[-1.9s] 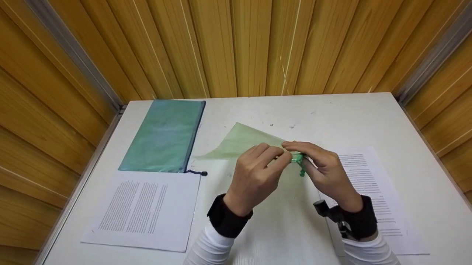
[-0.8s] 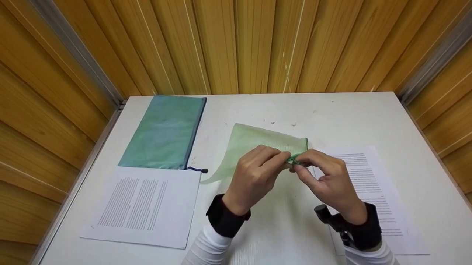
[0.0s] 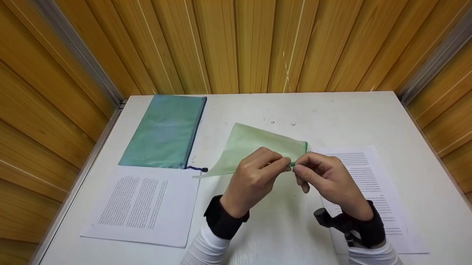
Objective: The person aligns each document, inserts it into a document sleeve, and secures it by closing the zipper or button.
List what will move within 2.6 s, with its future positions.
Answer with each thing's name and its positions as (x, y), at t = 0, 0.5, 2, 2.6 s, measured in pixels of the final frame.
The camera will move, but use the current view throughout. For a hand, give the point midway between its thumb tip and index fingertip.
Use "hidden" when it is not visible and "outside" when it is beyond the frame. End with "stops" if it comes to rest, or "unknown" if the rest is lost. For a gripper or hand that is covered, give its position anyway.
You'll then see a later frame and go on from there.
left hand: (295, 168) (292, 171) (281, 160) (276, 157)

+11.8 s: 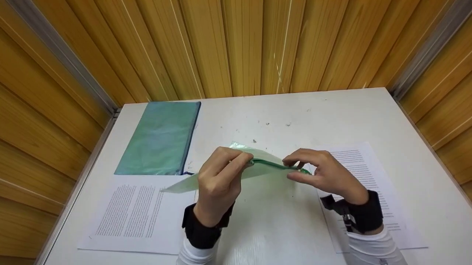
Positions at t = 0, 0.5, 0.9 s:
left hand: (257, 161) (265, 161) (249, 147)
right hand: (290, 172) (284, 176) (296, 165)

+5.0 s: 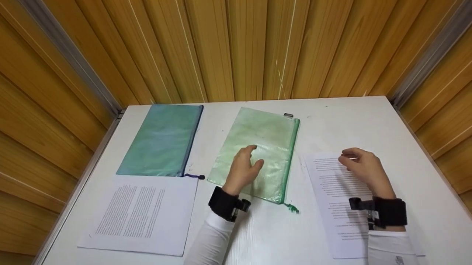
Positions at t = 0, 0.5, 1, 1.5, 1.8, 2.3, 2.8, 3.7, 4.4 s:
white printed document stack: (358, 201) (358, 201) (358, 201) (352, 202) (349, 202) (344, 202) (338, 194) (327, 178) (311, 154)
left hand: (263, 156) (312, 183) (321, 194) (320, 192) (317, 189) (309, 179) (299, 171) (293, 157) (276, 143)
right hand: (344, 157) (362, 164) (368, 165) (369, 165) (371, 164) (374, 165) (368, 156) (369, 139) (340, 154)

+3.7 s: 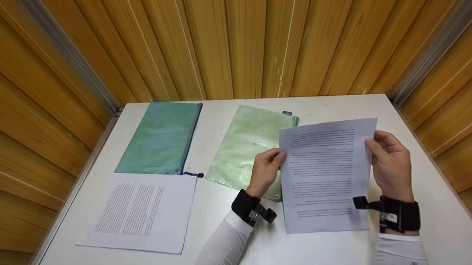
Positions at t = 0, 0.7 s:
white printed document stack: (326, 177) (310, 152)
left hand: (292, 155) (275, 141)
right hand: (368, 138) (339, 153)

